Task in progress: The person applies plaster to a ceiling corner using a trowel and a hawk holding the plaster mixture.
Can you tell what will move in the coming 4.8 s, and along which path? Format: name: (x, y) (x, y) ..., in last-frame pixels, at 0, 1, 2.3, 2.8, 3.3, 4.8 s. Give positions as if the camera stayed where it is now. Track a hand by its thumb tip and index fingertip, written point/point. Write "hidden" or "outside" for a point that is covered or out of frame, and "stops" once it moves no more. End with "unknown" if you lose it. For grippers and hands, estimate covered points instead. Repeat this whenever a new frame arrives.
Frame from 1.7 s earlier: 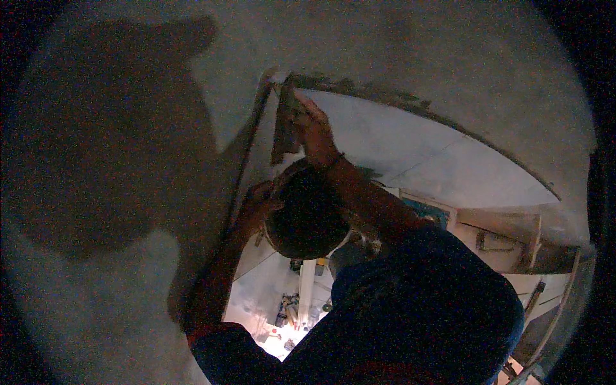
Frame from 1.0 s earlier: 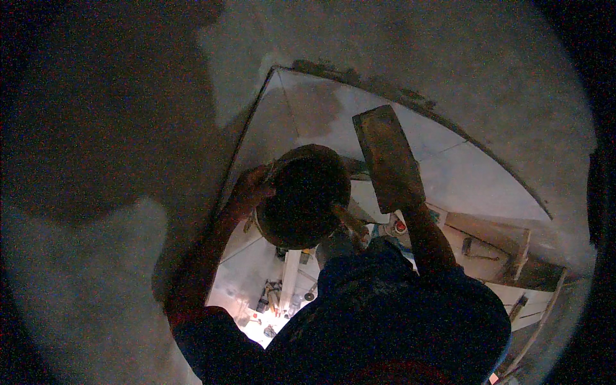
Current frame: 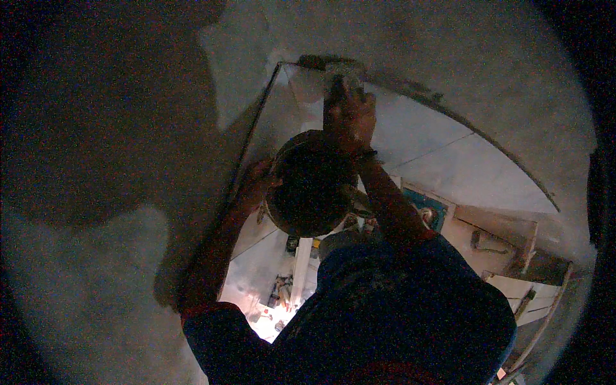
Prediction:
round plaster bucket with a wooden-handled tool: (311, 184) (309, 202) (316, 204) (316, 203) (321, 177) (325, 178)
rectangular plastering trowel: (341, 102) (330, 92) (347, 123) (328, 74) (441, 97) (411, 47)
left hand: (279, 181)/(282, 167) (281, 196)/(287, 180) (290, 196)/(300, 176) (288, 194)/(300, 172) (300, 164)/(304, 146) (307, 163)/(307, 148)
right hand: (336, 104)/(344, 79) (323, 100)/(337, 74) (340, 118)/(331, 97) (321, 70)/(307, 52) (434, 89)/(426, 72) (414, 50)/(395, 37)

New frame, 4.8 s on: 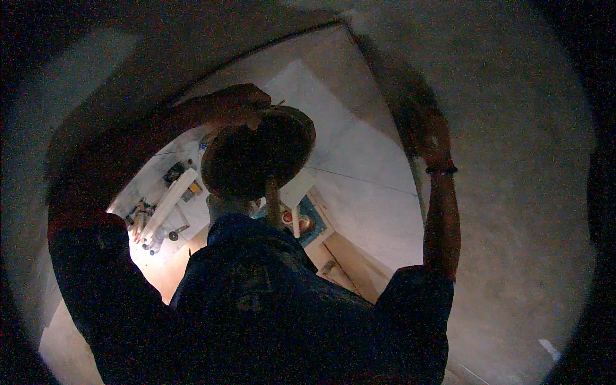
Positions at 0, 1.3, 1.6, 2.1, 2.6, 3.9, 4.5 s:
round plaster bucket with a wooden-handled tool: (258, 154) (218, 97) (198, 75) (228, 91) (222, 69) (247, 114) (251, 142)
rectangular plastering trowel: (414, 117) (382, 101) (394, 118) (403, 74) (380, 44) (367, 122) (356, 78)
left hand: (253, 129)/(261, 115) (203, 77)/(226, 64) (180, 54)/(203, 44) (204, 70)/(225, 60) (196, 45)/(205, 40) (209, 103)/(209, 94) (212, 146)/(208, 142)
right hand: (414, 121)/(412, 101) (372, 90)/(385, 78) (388, 120)/(396, 110) (402, 81)/(405, 63) (367, 32)/(372, 22) (379, 121)/(376, 111) (375, 79)/(366, 68)

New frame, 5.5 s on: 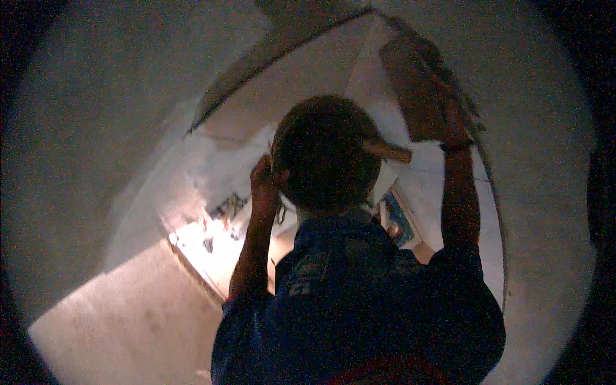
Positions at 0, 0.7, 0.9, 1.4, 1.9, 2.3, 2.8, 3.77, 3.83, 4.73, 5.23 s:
round plaster bucket with a wooden-handled tool: (326, 153) (325, 87) (316, 76) (277, 62) (241, 55) (292, 123) (318, 176) (315, 183) (316, 184) (325, 185) (327, 185)
rectangular plastering trowel: (412, 90) (352, 118) (344, 111) (310, 110) (315, 80) (385, 55) (406, 60) (411, 86) (413, 87) (406, 84) (398, 77)
left hand: (290, 171)/(286, 162) (278, 110)/(267, 106) (277, 95)/(263, 91) (242, 81)/(233, 78) (211, 76)/(205, 74) (256, 141)/(250, 138) (287, 199)/(281, 184) (287, 205)/(283, 195) (288, 205)/(283, 196) (296, 204)/(291, 194) (298, 202)/(291, 199)
right hand: (402, 97)/(396, 86) (341, 117)/(335, 107) (333, 106)/(327, 98) (318, 87)/(314, 82) (329, 78)/(326, 72) (401, 59)/(397, 46) (397, 52)/(393, 36) (401, 73)/(396, 58) (402, 72)/(396, 58) (395, 67)/(387, 53) (389, 62)/(382, 43)

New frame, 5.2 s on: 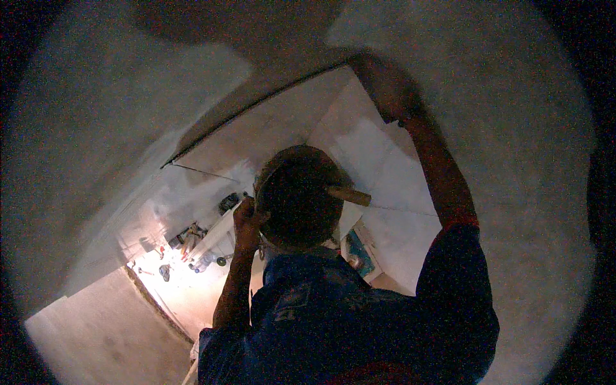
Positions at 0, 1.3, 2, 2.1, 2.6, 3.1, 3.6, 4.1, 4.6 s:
round plaster bucket with a wooden-handled tool: (299, 197) (291, 199) (306, 202) (308, 203) (299, 218) stops
rectangular plastering trowel: (377, 88) (382, 86) (430, 147) (417, 145) (376, 134) (368, 108) (364, 103) (381, 108) (369, 102)
left hand: (268, 213)/(261, 210) (264, 218)/(256, 215) (276, 215)/(269, 211) (280, 215)/(271, 211) (269, 232)/(263, 225) (266, 238)/(261, 230) (268, 237)/(262, 230) (274, 237)/(270, 228) (269, 237)/(263, 230)
right hand: (369, 71)/(363, 56) (369, 74)/(361, 58) (439, 147)/(440, 128) (428, 147)/(429, 131) (384, 138)/(384, 125) (373, 113)/(377, 107) (364, 116)/(374, 98) (378, 112)/(383, 98) (368, 100)/(371, 85)

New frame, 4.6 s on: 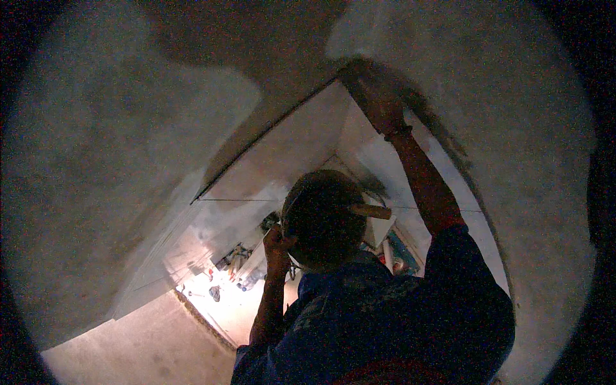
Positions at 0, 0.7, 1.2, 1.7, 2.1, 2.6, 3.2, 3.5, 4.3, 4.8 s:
round plaster bucket with a wooden-handled tool: (324, 219) (328, 216) (333, 213) (334, 218) (337, 215) (330, 218) (325, 220) (328, 221) (324, 226) (320, 227)
rectangular plastering trowel: (365, 92) (376, 83) (379, 82) (372, 77) (388, 115) (376, 91) (407, 140) (403, 129) (379, 92) (385, 99)
left hand: (295, 240)/(289, 234) (299, 234)/(294, 226) (299, 232)/(293, 227) (304, 234)/(300, 225) (300, 231)/(295, 225) (296, 233)/(290, 227) (293, 237)/(289, 229) (295, 235)/(288, 232) (295, 241)/(290, 237) (291, 241)/(285, 239)
right hand: (364, 91)/(362, 75) (365, 74)/(360, 62) (373, 78)/(373, 62) (371, 65)/(371, 54) (399, 112)/(391, 106) (382, 92)/(382, 79) (422, 135)/(414, 124) (415, 125)/(412, 114) (386, 112)/(384, 88) (394, 102)/(398, 91)

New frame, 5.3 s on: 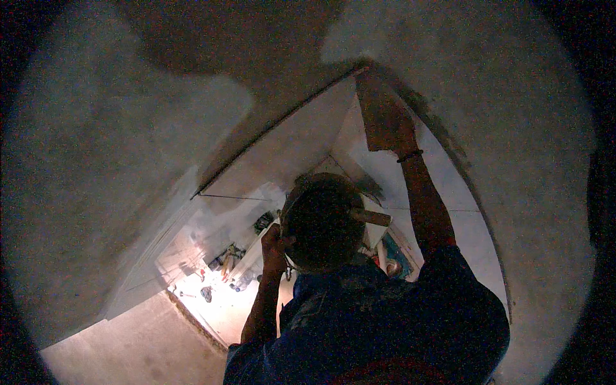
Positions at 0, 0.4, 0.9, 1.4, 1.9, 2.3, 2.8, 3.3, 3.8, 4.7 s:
round plaster bucket with a wooden-handled tool: (322, 222) (321, 224) (318, 224) (317, 223) (322, 219) (328, 223) (340, 225) (339, 223) (330, 226) (343, 219)
rectangular plastering trowel: (378, 111) (369, 89) (360, 97) (372, 93) (378, 99) (373, 77) (367, 106) (417, 100) (377, 93) (477, 173)
left hand: (294, 238)/(286, 236) (292, 239)/(285, 236) (291, 237)/(284, 235) (286, 239)/(282, 233) (289, 234)/(285, 219) (295, 236)/(292, 230) (309, 238)/(303, 230) (315, 236)/(308, 232) (310, 239)/(302, 237) (319, 232)/(310, 227)
right hand: (383, 124)/(381, 109) (382, 100)/(381, 87) (363, 99)/(363, 82) (362, 89)/(356, 72) (376, 99)/(367, 81) (374, 78)/(370, 68) (370, 102)/(364, 95) (410, 92)/(406, 81) (356, 82)/(352, 71) (478, 182)/(479, 164)

